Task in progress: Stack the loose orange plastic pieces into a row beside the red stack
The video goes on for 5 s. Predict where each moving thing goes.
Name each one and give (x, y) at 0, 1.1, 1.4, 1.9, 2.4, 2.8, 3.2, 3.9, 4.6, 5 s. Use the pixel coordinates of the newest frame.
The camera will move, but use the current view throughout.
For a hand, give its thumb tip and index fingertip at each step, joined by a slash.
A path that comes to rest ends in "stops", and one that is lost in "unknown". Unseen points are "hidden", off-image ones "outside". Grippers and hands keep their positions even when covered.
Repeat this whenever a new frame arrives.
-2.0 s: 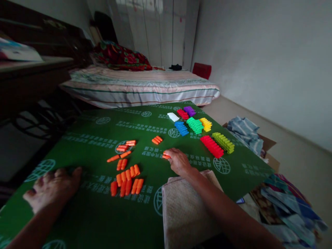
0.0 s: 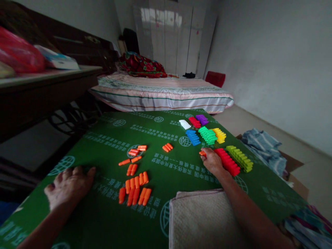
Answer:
orange single-tube plastic piece: (136, 159) (135, 166) (144, 170) (161, 176) (165, 175) (168, 175) (183, 170) (208, 160) stops
left hand: (93, 166)/(84, 172) (94, 175)/(82, 175) (95, 175)/(82, 175) (95, 176)/(82, 175) (95, 181)/(81, 178) (95, 176)/(82, 175) (92, 170)/(83, 174) (95, 168)/(84, 173) (94, 171)/(85, 173) (95, 173)/(84, 175)
right hand: (203, 156)/(201, 150) (141, 168)/(132, 166) (141, 167)/(135, 169) (162, 181)/(158, 176) (165, 182)/(161, 180) (166, 182)/(166, 178) (181, 174)/(184, 172) (206, 161)/(212, 150) (207, 161)/(213, 153) (173, 168)/(173, 163)

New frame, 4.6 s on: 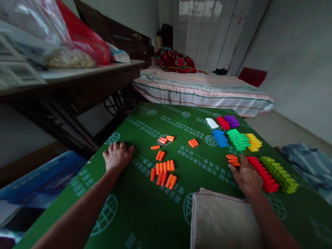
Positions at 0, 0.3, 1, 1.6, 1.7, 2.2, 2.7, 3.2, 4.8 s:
orange single-tube plastic piece: (155, 147) (155, 147) (197, 157) (235, 165) stops
orange two-tube plastic piece: (163, 140) (163, 140) (163, 140) (163, 140) (163, 140) (163, 140) (163, 140) hidden (241, 176)
right hand: (233, 163)/(242, 157) (198, 161)/(198, 156) unknown

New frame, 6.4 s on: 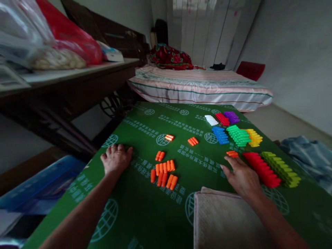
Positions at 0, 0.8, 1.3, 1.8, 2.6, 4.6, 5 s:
orange two-tube plastic piece: (160, 156) (170, 156) (248, 175) stops
orange two-tube plastic piece: (171, 165) (171, 165) (171, 165) (171, 165) (171, 165) (196, 166) (198, 168)
right hand: (224, 165)/(224, 158) (171, 158)/(171, 155) (245, 176)/(250, 163) (243, 172)/(249, 161) (212, 176)/(209, 169) (198, 170)/(196, 167) (200, 172)/(197, 168)

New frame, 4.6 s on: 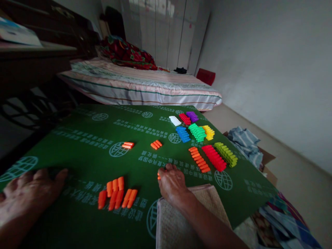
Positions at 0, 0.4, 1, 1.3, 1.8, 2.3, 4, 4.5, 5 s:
orange two-tube plastic piece: (159, 176) (162, 177) (168, 176) (193, 151) stops
orange two-tube plastic piece: (130, 199) (130, 199) (130, 199) (130, 199) (130, 199) (130, 199) (149, 191) (197, 154) (197, 154)
right hand: (162, 179)/(160, 177) (164, 181)/(162, 177) (171, 179)/(168, 173) (192, 155)/(191, 149) (195, 152)/(195, 147) (195, 152)/(195, 148) (153, 196)/(151, 191) (196, 158)/(202, 144) (196, 157)/(200, 144)

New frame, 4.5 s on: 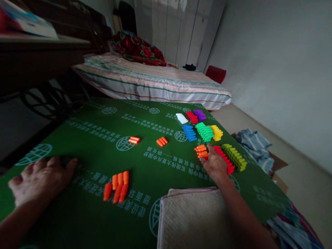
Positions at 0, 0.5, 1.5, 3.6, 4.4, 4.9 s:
orange two-tube plastic piece: (120, 194) (120, 194) (120, 194) (208, 161) stops
right hand: (202, 157)/(208, 144) (202, 157)/(207, 143) (203, 159)/(208, 148) (208, 164)/(211, 152) (224, 157)/(225, 153) (211, 165)/(211, 162)

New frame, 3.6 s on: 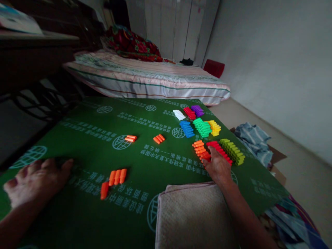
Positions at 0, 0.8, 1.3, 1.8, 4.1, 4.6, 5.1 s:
orange three-tube plastic piece: (118, 177) (118, 177) (118, 177) (118, 177) (210, 163) stops
right hand: (205, 159)/(209, 148) (221, 152)/(223, 148) (208, 160)/(209, 157) (139, 189)/(134, 182) (209, 167)/(214, 155) (209, 168)/(214, 156) (217, 163)/(219, 156)

